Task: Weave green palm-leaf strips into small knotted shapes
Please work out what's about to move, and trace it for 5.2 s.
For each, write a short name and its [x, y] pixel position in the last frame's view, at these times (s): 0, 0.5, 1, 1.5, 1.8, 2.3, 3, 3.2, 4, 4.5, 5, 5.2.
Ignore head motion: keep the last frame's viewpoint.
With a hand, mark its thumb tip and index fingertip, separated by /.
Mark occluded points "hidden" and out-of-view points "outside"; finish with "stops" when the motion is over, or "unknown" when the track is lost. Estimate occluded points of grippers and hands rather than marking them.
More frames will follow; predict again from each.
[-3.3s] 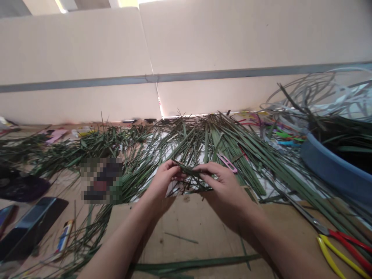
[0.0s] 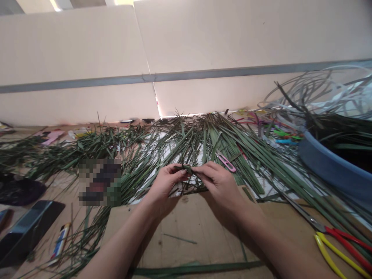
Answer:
left hand: [189, 171]/[187, 169] [189, 171]/[187, 166] [191, 172]/[191, 165] [191, 172]/[189, 167] [190, 172]/[187, 167] [193, 173]/[192, 168] [184, 165]/[181, 163] [187, 167]/[185, 164] [185, 166]/[183, 165] [190, 171]/[187, 169] [185, 166]/[181, 166] [179, 162]/[173, 162]
right hand: [201, 173]/[191, 171] [200, 173]/[192, 170] [201, 173]/[193, 172] [199, 172]/[195, 168] [201, 171]/[198, 170] [201, 170]/[196, 171] [206, 165]/[202, 164] [203, 167]/[199, 169] [199, 171]/[198, 174] [200, 171]/[199, 175] [204, 166]/[201, 168] [206, 163]/[202, 164]

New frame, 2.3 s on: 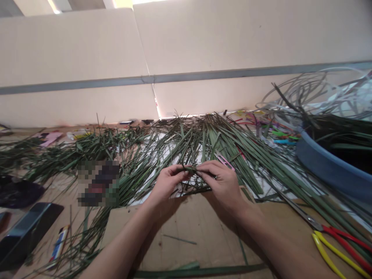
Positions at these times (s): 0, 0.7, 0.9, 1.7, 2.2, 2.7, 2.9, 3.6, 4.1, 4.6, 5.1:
left hand: [193, 174]/[191, 169] [183, 165]/[180, 163] [186, 167]/[184, 165] [185, 167]/[183, 166] [189, 172]/[186, 169] [184, 167]/[180, 167] [179, 163]/[173, 163] [181, 164]/[174, 162] [179, 164]/[173, 162] [188, 172]/[183, 170] [187, 171]/[182, 162]
right hand: [200, 170]/[195, 172] [205, 165]/[201, 165] [202, 168]/[198, 170] [198, 172]/[198, 174] [199, 172]/[198, 176] [203, 166]/[200, 169] [205, 164]/[201, 165] [200, 171]/[194, 168] [198, 174]/[192, 173] [196, 176]/[195, 176] [199, 173]/[199, 177]

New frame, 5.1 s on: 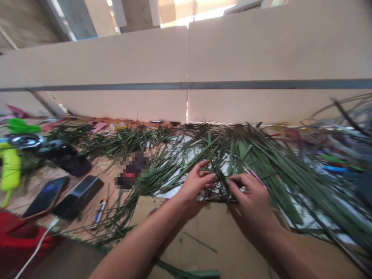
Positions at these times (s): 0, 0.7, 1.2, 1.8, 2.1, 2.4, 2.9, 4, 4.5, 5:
small woven green palm-leaf piece: [221, 180] [222, 183] [229, 185] [230, 184] [231, 184] [231, 184] [232, 192] [226, 188] [216, 177] [216, 177]
left hand: [218, 175]/[210, 166] [223, 177]/[218, 174] [237, 189]/[229, 181] [235, 186]/[228, 183] [235, 188]/[227, 183] [235, 186]/[229, 182] [231, 190]/[228, 185] [225, 178]/[219, 179] [216, 170]/[211, 168] [216, 170]/[212, 168]
right hand: [229, 180]/[228, 184] [234, 175]/[234, 169] [234, 175]/[232, 177] [233, 176]/[231, 178] [233, 176]/[231, 178] [232, 176]/[230, 178] [232, 178]/[230, 180] [230, 177]/[228, 172] [225, 180]/[223, 182] [227, 179]/[223, 178]

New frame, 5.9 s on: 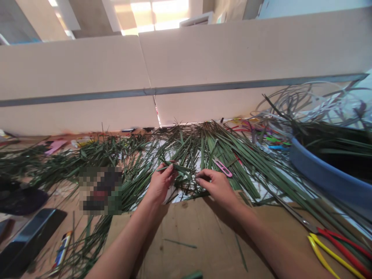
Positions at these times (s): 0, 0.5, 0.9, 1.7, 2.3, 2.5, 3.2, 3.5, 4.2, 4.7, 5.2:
small woven green palm-leaf piece: [184, 173] [183, 172] [185, 174] [185, 170] [186, 176] [185, 176] [188, 179] [190, 179] [190, 181] [189, 179] [191, 181]
left hand: [175, 165]/[173, 162] [174, 165]/[174, 160] [179, 168]/[179, 165] [178, 167]/[174, 166] [183, 170]/[176, 171] [184, 171]/[177, 172] [186, 173]/[180, 171] [188, 174]/[184, 172] [194, 180]/[188, 176] [188, 177]/[184, 174] [192, 181]/[191, 178]
right hand: [197, 179]/[195, 181] [198, 174]/[195, 171] [200, 177]/[196, 178] [198, 174]/[197, 177] [196, 179]/[193, 181] [190, 186]/[188, 185] [191, 180]/[190, 180] [192, 181]/[189, 176] [191, 182]/[192, 186] [195, 181]/[194, 182] [194, 181]/[191, 176]

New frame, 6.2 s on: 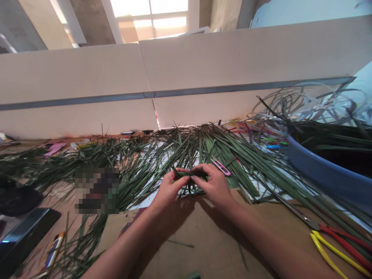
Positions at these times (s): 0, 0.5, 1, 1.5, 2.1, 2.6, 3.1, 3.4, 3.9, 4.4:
small woven green palm-leaf piece: [190, 177] [195, 172] [183, 177] [185, 179] [187, 178] [192, 179] [190, 180] [187, 180] [186, 182] [190, 182]
left hand: [193, 177]/[190, 174] [193, 175]/[189, 175] [185, 170]/[182, 174] [184, 173]/[180, 174] [189, 175]/[187, 175] [192, 177]/[193, 178] [190, 176]/[190, 179] [186, 174]/[183, 180] [186, 174]/[182, 182] [191, 177]/[188, 183]
right hand: [194, 176]/[192, 174] [201, 170]/[198, 172] [188, 183]/[185, 179] [194, 177]/[186, 175] [195, 173]/[190, 164] [192, 175]/[192, 175] [190, 177]/[189, 177] [193, 177]/[187, 172] [192, 182]/[186, 184] [192, 177]/[192, 179]

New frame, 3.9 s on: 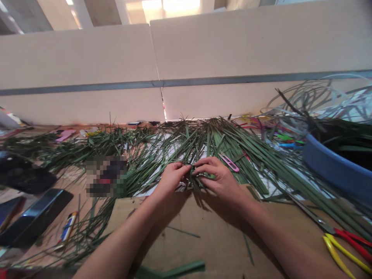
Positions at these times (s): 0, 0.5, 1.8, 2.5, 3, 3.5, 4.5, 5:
left hand: [194, 167]/[189, 174] [199, 169]/[195, 176] [200, 175]/[200, 175] [201, 174]/[199, 170] [200, 174]/[197, 169] stops
right hand: [199, 175]/[193, 176] [200, 169]/[200, 171] stops

